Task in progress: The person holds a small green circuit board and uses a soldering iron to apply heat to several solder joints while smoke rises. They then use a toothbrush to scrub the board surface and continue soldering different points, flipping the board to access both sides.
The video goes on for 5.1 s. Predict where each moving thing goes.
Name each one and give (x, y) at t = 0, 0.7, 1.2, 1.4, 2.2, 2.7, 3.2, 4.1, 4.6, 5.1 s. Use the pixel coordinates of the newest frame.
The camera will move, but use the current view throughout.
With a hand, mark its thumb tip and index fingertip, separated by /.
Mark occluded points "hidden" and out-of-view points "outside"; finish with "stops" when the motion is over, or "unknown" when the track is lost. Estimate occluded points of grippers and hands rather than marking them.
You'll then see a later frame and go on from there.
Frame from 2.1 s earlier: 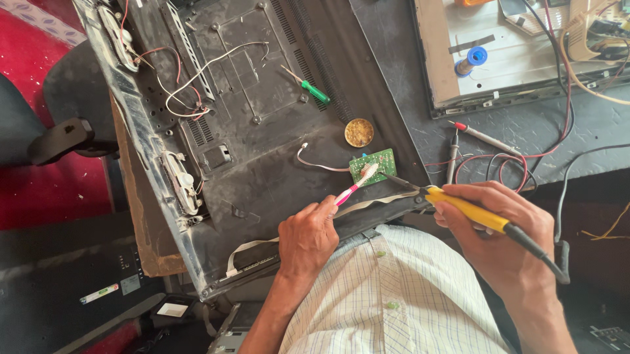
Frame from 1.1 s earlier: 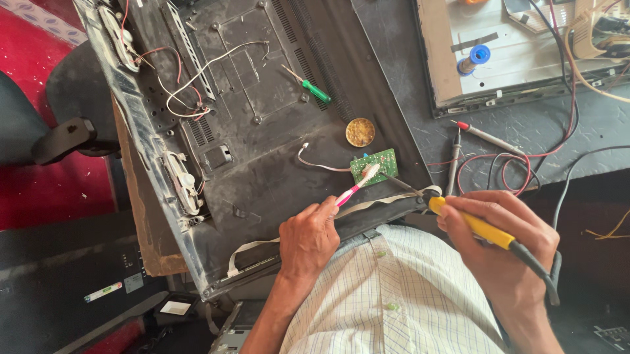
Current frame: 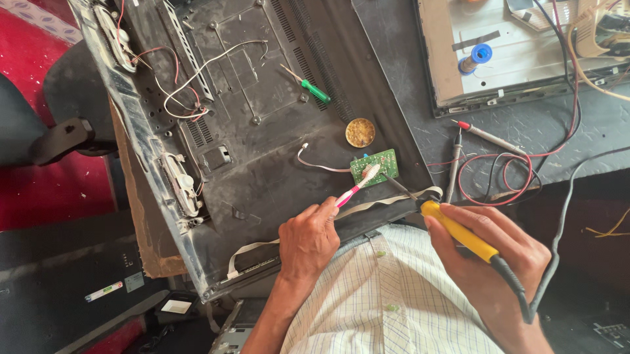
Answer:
yellow soldering iron: (456, 228) (434, 239) (441, 238) (448, 238) (461, 227) (472, 221) (472, 221) (475, 219) (494, 224) (501, 222)
right hand: (433, 218)/(445, 204) (421, 237)/(416, 220) (426, 234)/(421, 220) (431, 232)/(426, 220) (439, 223)/(444, 208) (447, 219)/(453, 202) (450, 219)/(451, 203) (452, 217)/(456, 200) (468, 216)/(475, 200) (475, 213)/(484, 197)

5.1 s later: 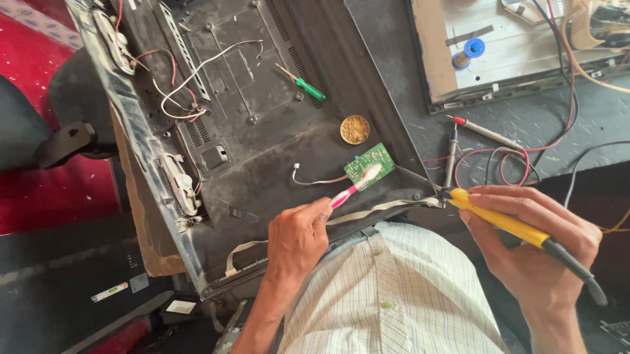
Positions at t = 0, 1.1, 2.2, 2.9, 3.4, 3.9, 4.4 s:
pink and white toothbrush: (339, 199) (339, 198) (340, 200) (344, 197) (351, 210) (341, 203) (340, 202)
yellow soldering iron: (493, 215) (467, 211) (458, 205) (469, 201) (492, 214) (503, 211) (474, 209)
left hand: (327, 208)/(329, 203) (329, 209)/(331, 206) (331, 209)/(332, 206) (336, 209)/(337, 200) (338, 220)/(341, 217) (331, 215)/(333, 212) (332, 213)/(333, 207)
right hand: (468, 208)/(476, 191) (444, 207)/(449, 191) (434, 202)/(438, 187) (446, 200)/(452, 183) (461, 208)/(472, 191) (475, 203)/(487, 190) (449, 203)/(460, 188)

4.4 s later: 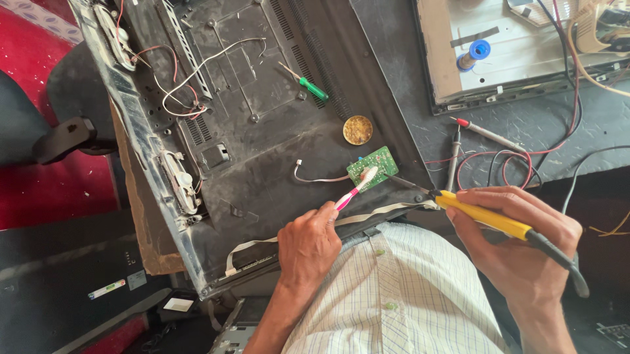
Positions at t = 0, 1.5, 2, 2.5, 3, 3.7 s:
yellow soldering iron: (478, 212) (468, 210) (462, 212) (466, 208) (472, 203) (493, 210)
left hand: (334, 213)/(334, 208) (335, 212)/(335, 210) (333, 212)/(334, 212) (334, 213)/(335, 211) (334, 214)/(335, 210) (336, 219)/(336, 222)
right hand: (452, 206)/(464, 191) (442, 204)/(452, 188) (437, 208)/(444, 193) (439, 205)/(448, 190) (443, 201)/(450, 184) (467, 207)/(477, 187)

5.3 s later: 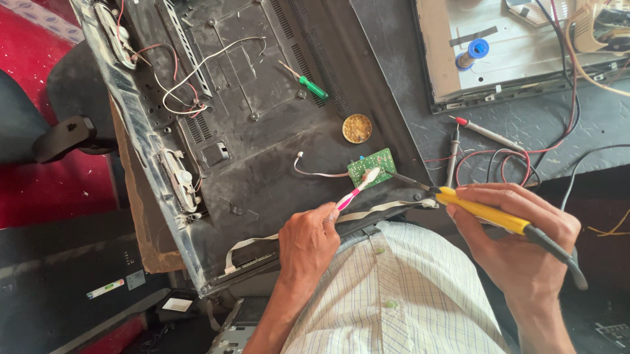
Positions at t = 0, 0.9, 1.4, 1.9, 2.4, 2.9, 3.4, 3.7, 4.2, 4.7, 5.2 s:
pink and white toothbrush: (343, 204) (343, 202) (343, 203) (342, 203) (347, 209) (350, 218) (338, 203) stops
yellow soldering iron: (478, 209) (472, 208) (467, 201) (462, 199) (480, 203) (502, 205) (483, 213) (473, 210) stops
left hand: (335, 210)/(336, 209) (335, 210)/(335, 211) (334, 209)/(334, 214) (334, 209)/(334, 211) (337, 216)/(341, 219) (341, 221)/(343, 221) (331, 211)/(330, 207) stops
right hand: (453, 204)/(463, 187) (447, 204)/(456, 186) (442, 198)/(452, 182) (437, 197)/(444, 181) (456, 197)/(465, 181) (472, 194)/(484, 185) (457, 207)/(468, 190) (448, 205)/(457, 188) stops

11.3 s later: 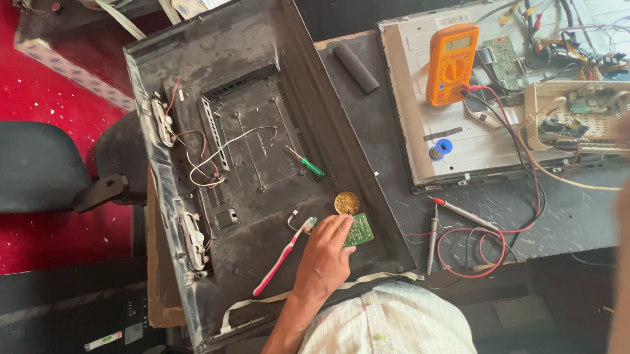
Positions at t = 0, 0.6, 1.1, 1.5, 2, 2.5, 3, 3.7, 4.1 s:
small green circuit board: (354, 231) (323, 232) (332, 245) (338, 254) (336, 263) (330, 265) (332, 266) stops
left hand: (353, 248)/(350, 216) (317, 245)/(324, 209) (344, 274)/(333, 221) (349, 289)/(340, 240) (351, 287)/(307, 229) (341, 287)/(298, 224) (341, 289)/(301, 224) (341, 294)/(300, 227) (341, 294)/(299, 230)
right hand: (567, 148)/(580, 128) (344, 240)/(343, 225) (346, 253)/(341, 239) (358, 256)/(352, 246) (381, 259)/(356, 254) (370, 259)/(357, 263) (368, 262)/(353, 263) stops

